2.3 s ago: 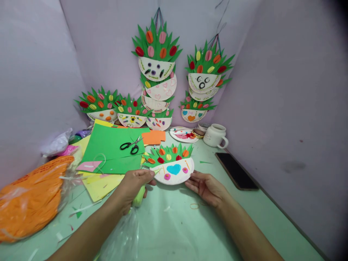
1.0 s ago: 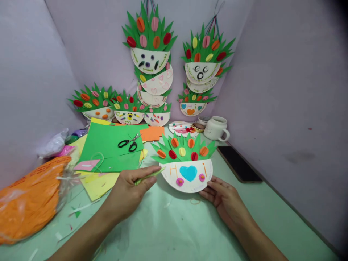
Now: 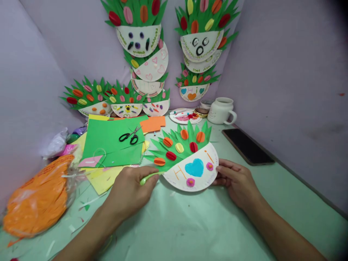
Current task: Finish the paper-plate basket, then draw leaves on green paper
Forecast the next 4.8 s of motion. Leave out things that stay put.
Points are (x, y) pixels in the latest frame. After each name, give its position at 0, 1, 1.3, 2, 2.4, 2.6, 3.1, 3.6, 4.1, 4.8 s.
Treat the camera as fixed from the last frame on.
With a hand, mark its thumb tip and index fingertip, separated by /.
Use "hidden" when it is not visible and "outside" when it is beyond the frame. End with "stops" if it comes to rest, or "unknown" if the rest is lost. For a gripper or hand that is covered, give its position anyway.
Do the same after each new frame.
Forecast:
light green piping bag: (144, 181) (147, 181) (148, 181) (148, 181) (148, 182) (148, 181) (148, 181) (148, 182) (149, 182) (151, 183)

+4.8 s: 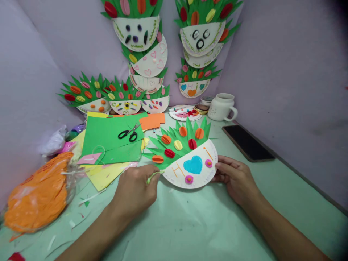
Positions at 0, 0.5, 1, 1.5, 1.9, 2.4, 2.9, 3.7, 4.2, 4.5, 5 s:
light green piping bag: (150, 180) (151, 181) (152, 182) (153, 182) (154, 182) (155, 183) (155, 183) (157, 184) stops
left hand: (156, 174)/(161, 175) (157, 176)/(162, 177) (158, 176)/(163, 178) (159, 176)/(163, 178) (160, 176)/(164, 180) (159, 178)/(164, 179) (162, 177)/(167, 179) (162, 179)/(167, 182) stops

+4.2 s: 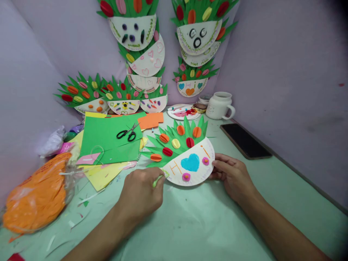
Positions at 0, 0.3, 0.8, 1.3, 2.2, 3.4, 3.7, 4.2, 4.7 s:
left hand: (161, 178)/(166, 180) (161, 179)/(166, 181) (163, 178)/(168, 180) (163, 180)/(168, 181) (165, 178)/(169, 183) (168, 180)/(173, 182) stops

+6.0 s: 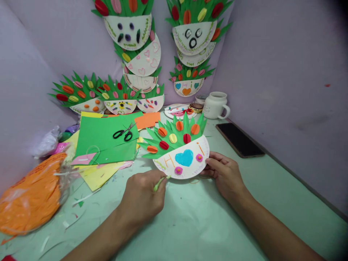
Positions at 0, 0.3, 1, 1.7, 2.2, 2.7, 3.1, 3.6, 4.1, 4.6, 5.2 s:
paper-plate flower basket with blue heart: (177, 147) (177, 147) (177, 147) (177, 147) (177, 147) (176, 147) (175, 147) (174, 148) (181, 140) (191, 134) (186, 136)
light green piping bag: (157, 187) (157, 187) (159, 188) (162, 188) (163, 190) (165, 191) (166, 191) (167, 193) (125, 171) (134, 173) (145, 185)
left hand: (163, 181)/(167, 183) (164, 180)/(169, 181) (165, 180)/(170, 183) (167, 181)/(170, 188) (170, 182)/(172, 188) (171, 182)/(173, 189) (173, 183)/(175, 188) (175, 182)/(178, 185) (139, 158)/(140, 159) (146, 159)/(149, 158) (158, 175)/(164, 173)
right hand: (204, 159)/(201, 154) (204, 160)/(200, 154) (203, 159)/(199, 153) (202, 160)/(199, 154) (203, 160)/(198, 154) (203, 160)/(198, 154) (201, 161)/(198, 155) (199, 161)/(196, 156) (202, 158)/(202, 155) (203, 160)/(206, 155) (196, 165)/(199, 158)

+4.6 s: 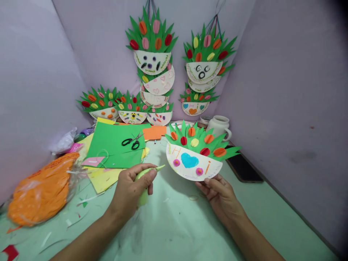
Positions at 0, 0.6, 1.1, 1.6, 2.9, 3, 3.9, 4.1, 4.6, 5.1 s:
paper-plate flower basket with blue heart: (195, 152) (191, 153) (189, 154) (188, 154) stops
light green piping bag: (143, 180) (151, 193) (155, 197) (156, 196) (158, 195) (158, 196) (157, 195) (157, 195) (159, 197) (160, 198)
left hand: (156, 169)/(156, 168) (164, 185)/(169, 184) (167, 190)/(171, 187) (166, 189)/(171, 186) (167, 188)/(172, 186) (166, 188)/(171, 187) (165, 187)/(169, 186) (164, 188)/(168, 188) (166, 189)/(171, 189) (167, 190)/(171, 190)
right hand: (204, 177)/(207, 173) (198, 181)/(201, 175) (195, 184)/(197, 176) (194, 184)/(195, 177) stops

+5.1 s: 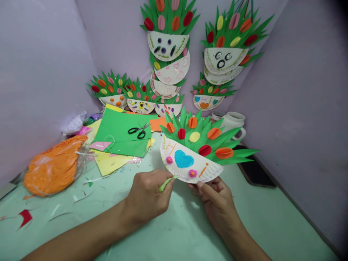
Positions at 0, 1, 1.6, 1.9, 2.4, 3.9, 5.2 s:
paper-plate flower basket with blue heart: (194, 147) (193, 147) (192, 148) (192, 148) (192, 148) (205, 145) (196, 147)
light green piping bag: (163, 188) (165, 190) (166, 191) (167, 192) (168, 193) (156, 197) (157, 187)
left hand: (170, 181)/(175, 182) (174, 183)/(179, 184) (175, 184)/(179, 185) (175, 184)/(180, 185) (177, 185)/(181, 187) (177, 175)/(171, 196) (171, 171)/(167, 172)
right hand: (198, 179)/(201, 174) (199, 180)/(201, 174) (196, 181)/(199, 176) (197, 181)/(198, 175) (196, 182)/(198, 178) (208, 174)/(213, 170) (197, 183)/(198, 170)

